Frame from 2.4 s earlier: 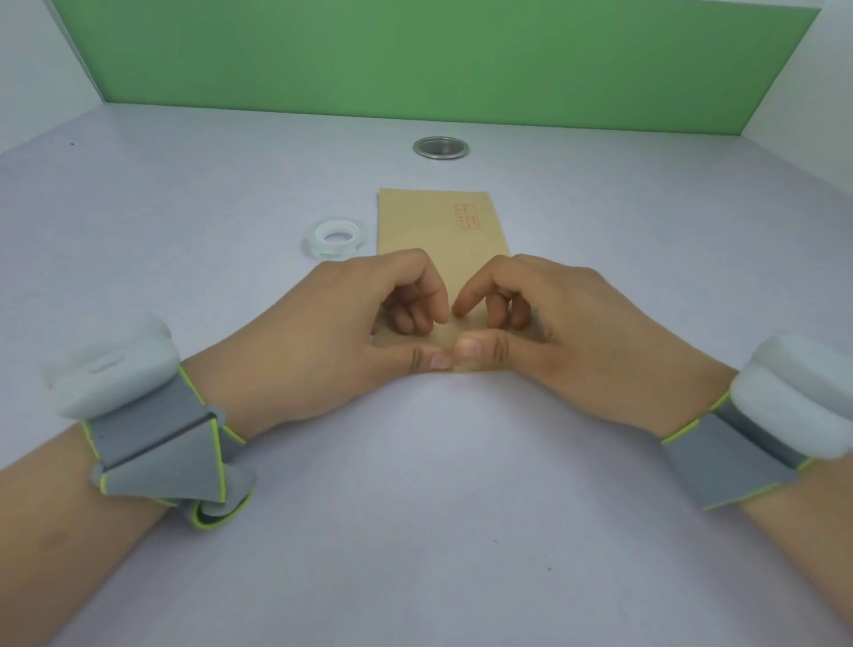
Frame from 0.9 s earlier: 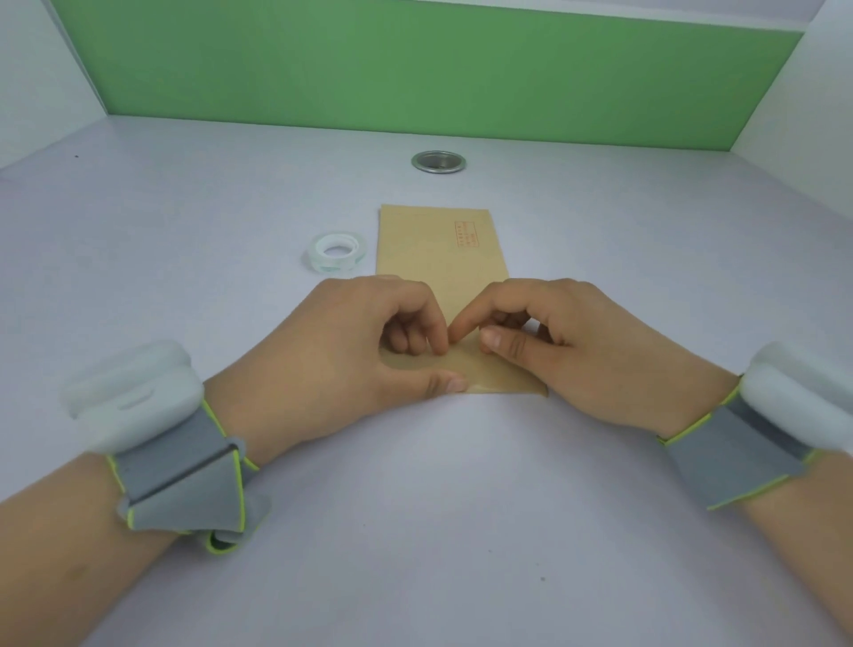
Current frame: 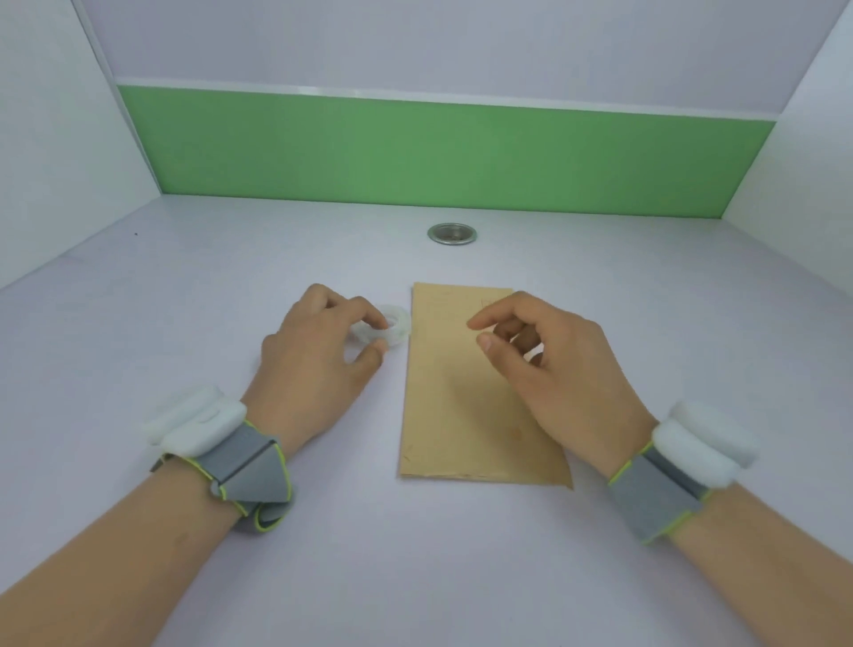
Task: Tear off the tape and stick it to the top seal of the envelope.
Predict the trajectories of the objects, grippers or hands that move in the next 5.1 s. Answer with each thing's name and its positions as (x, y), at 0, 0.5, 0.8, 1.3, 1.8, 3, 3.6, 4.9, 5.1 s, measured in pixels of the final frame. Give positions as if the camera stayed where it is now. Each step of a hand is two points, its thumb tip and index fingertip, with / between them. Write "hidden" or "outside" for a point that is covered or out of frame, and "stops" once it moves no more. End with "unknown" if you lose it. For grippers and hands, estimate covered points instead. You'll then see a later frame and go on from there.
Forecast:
roll of clear tape: (384, 327) (447, 337) (443, 343) (453, 346) (443, 320) (448, 339) stops
left hand: (385, 337)/(391, 321) (460, 353)/(445, 346) (446, 351)/(437, 356) (449, 345)/(454, 362) (462, 334)/(459, 330) (461, 373)/(458, 352) (462, 374)/(459, 356) (478, 364)/(451, 358) (480, 364)/(452, 358)
right hand: (479, 335)/(467, 326) (464, 337)/(432, 305) (454, 344)/(430, 311) (459, 340)/(435, 310) (455, 321)/(448, 287) (469, 323)/(466, 318) (459, 332)/(466, 320) (456, 329)/(467, 319) (457, 332)/(467, 330)

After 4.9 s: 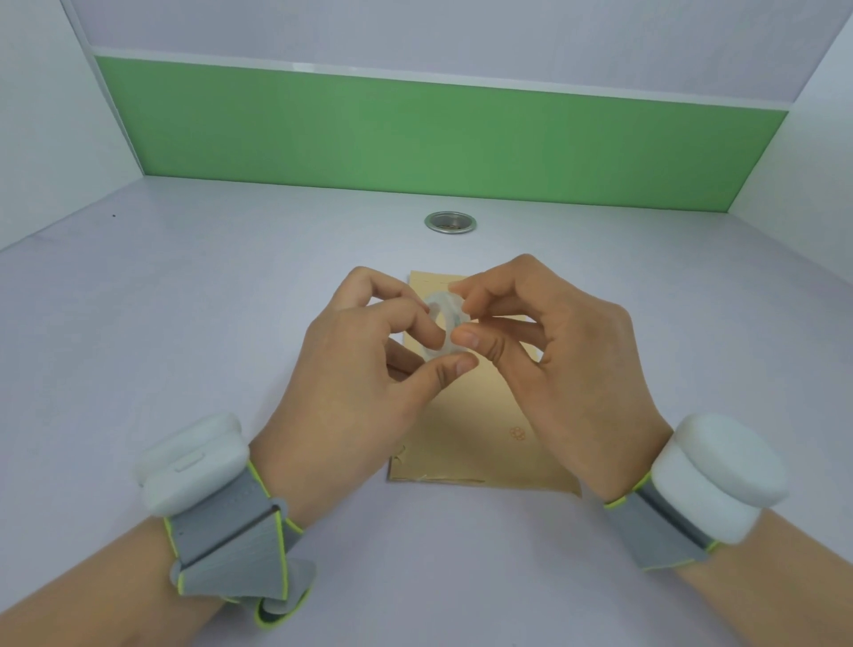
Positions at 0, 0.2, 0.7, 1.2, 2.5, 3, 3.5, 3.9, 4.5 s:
roll of clear tape: (444, 323) (442, 324) (467, 329) (454, 342) (451, 344) (450, 351) (460, 322) (434, 317) (441, 336)
left hand: (479, 355)/(449, 349) (481, 356)/(451, 349) (459, 342)/(480, 339) (439, 345)/(465, 381) (432, 357)/(415, 393) (429, 368)/(417, 400) (466, 333)/(493, 366) (469, 338)/(457, 348) (492, 365)/(469, 370)
right hand: (455, 317)/(467, 306) (457, 320)/(467, 318) (471, 324)/(456, 312) (452, 340)/(431, 310) (450, 341)/(426, 311) (464, 352)/(422, 319) (484, 306)/(462, 255) (459, 315)/(451, 299) (468, 320)/(468, 320)

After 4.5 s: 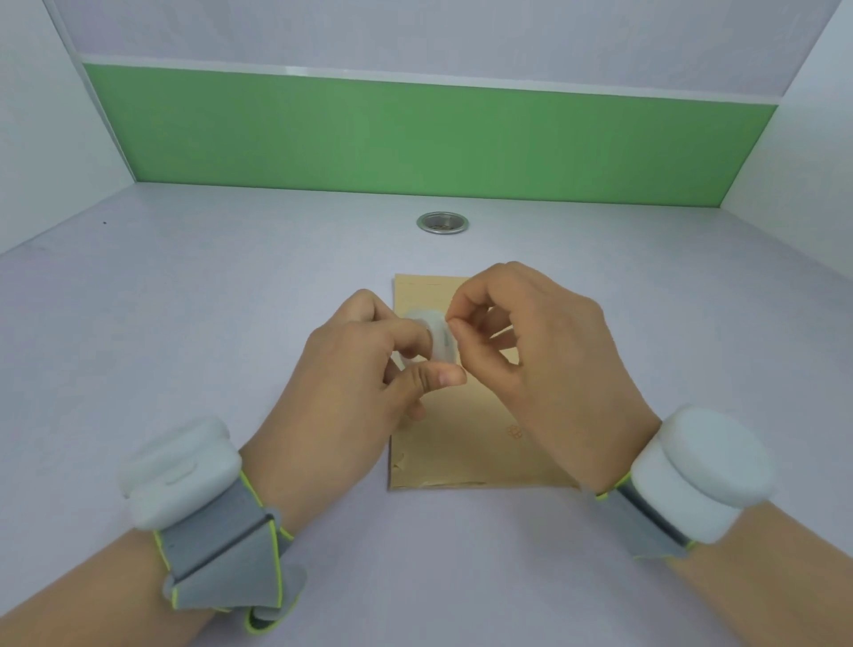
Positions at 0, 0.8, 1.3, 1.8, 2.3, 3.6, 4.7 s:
roll of clear tape: (429, 337) (424, 345) (404, 323) (419, 339) (416, 332) (348, 316) (415, 284)
left hand: (479, 366)/(457, 371) (472, 386)/(433, 379) (443, 348)/(412, 356) (462, 368)/(434, 367) (454, 329)/(435, 352) (402, 299)/(370, 332) (422, 296)/(408, 296)
right hand: (456, 321)/(456, 321) (455, 327)/(456, 325) (458, 293)/(455, 256) (448, 319)/(444, 324) (471, 298)/(463, 315) (519, 286)/(498, 297) (443, 310)/(468, 196)

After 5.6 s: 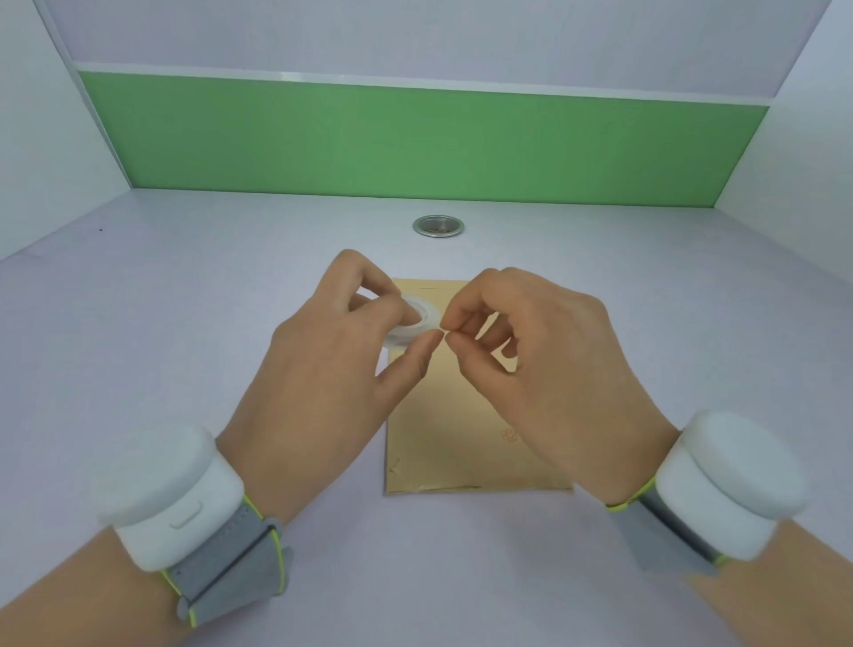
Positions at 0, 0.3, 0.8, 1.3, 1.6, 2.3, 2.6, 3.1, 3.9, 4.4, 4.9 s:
roll of clear tape: (409, 319) (416, 325) (410, 340) (408, 354) (396, 354) (387, 353) (401, 340) (397, 364) (387, 345) (400, 338) (407, 352)
left hand: (438, 332)/(413, 330) (445, 328)/(415, 346) (436, 339)/(412, 365) (439, 350)/(434, 372) (431, 350)/(426, 380) (421, 348)/(428, 353) (429, 339)/(413, 365) (431, 359)/(419, 371) (418, 336)/(401, 367) (435, 339)/(412, 359) (438, 359)/(429, 372)
right hand: (454, 335)/(445, 326) (437, 342)/(452, 331) (435, 342)/(436, 335) (439, 350)/(447, 346) (440, 344)/(440, 342) (439, 338)/(433, 339) (436, 343)/(439, 341) (441, 370)/(442, 360) (437, 341)/(434, 346) (432, 340)/(439, 339) (436, 365)/(440, 361)

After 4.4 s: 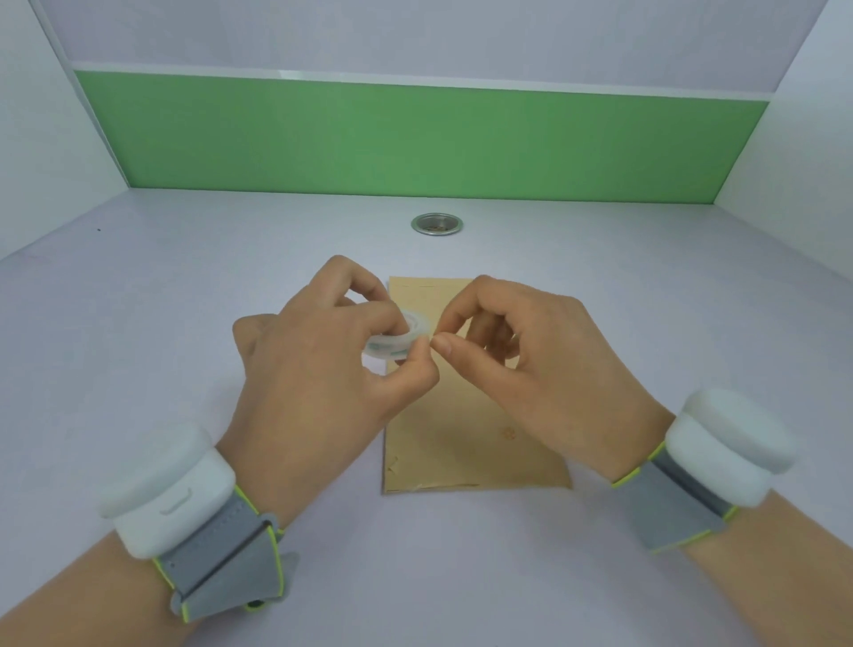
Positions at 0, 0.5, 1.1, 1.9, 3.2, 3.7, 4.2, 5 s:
brown paper envelope: (453, 384) (453, 384) (453, 384) (453, 384) (453, 384) (453, 384) (476, 417) (482, 422)
roll of clear tape: (397, 336) (405, 350) (284, 274) hidden (314, 326) stops
strip of clear tape: hidden hidden (410, 360) (451, 342) (449, 350) (469, 305) (544, 255) (526, 262)
left hand: (433, 337)/(410, 357) (436, 358)/(427, 370) (300, 263)/(311, 298) (462, 344)/(454, 340) (418, 334)/(408, 344) (488, 366)/(438, 300) (509, 598)/(496, 377) (524, 571)/(507, 400)
right hand: (430, 338)/(437, 337) (434, 364)/(438, 359) (421, 349)/(411, 346) (446, 347)/(432, 222) (480, 331)/(480, 344) (520, 280)/(507, 305) (585, 237)/(568, 258) (563, 243)/(550, 267)

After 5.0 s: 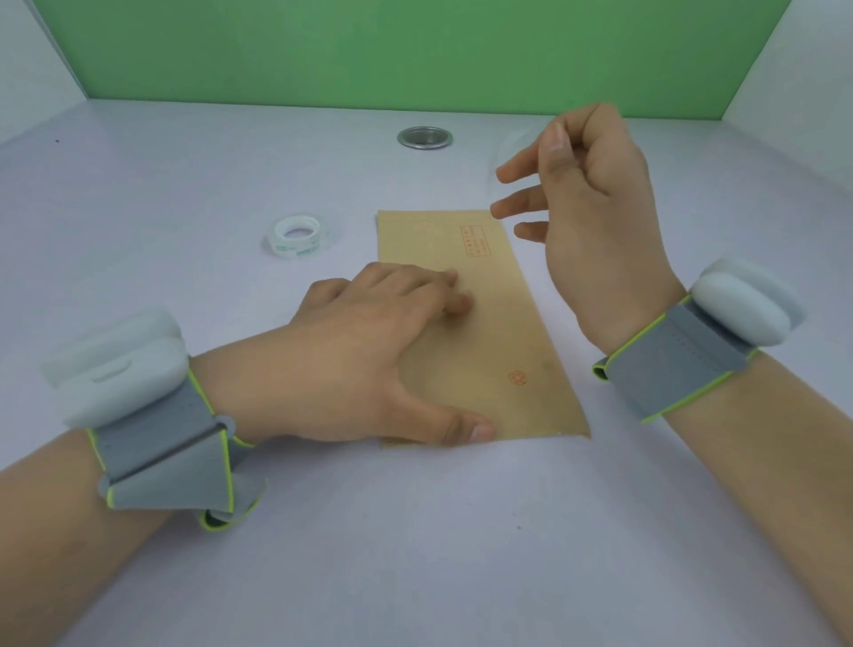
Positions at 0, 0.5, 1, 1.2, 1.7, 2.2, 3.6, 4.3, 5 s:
brown paper envelope: (462, 317) (500, 377) stops
strip of clear tape: (512, 147) (452, 165) (440, 196) (444, 214) (446, 236) (459, 236) (455, 248) (456, 254) (454, 258)
left hand: (496, 437)/(489, 299) (373, 166)/(414, 188) (402, 203)/(406, 209) (409, 221)/(410, 220) (410, 236)/(403, 239) (423, 222)/(417, 234) (430, 232)/(424, 239) (428, 246)/(422, 249) (422, 243)/(417, 242)
right hand: (552, 124)/(537, 149) (510, 145)/(517, 174) (488, 171)/(483, 200) (481, 196)/(477, 226) (482, 217)/(481, 245) (491, 214)/(492, 238) (483, 219)/(491, 239) (484, 231)/(494, 248) (482, 231)/(502, 237)

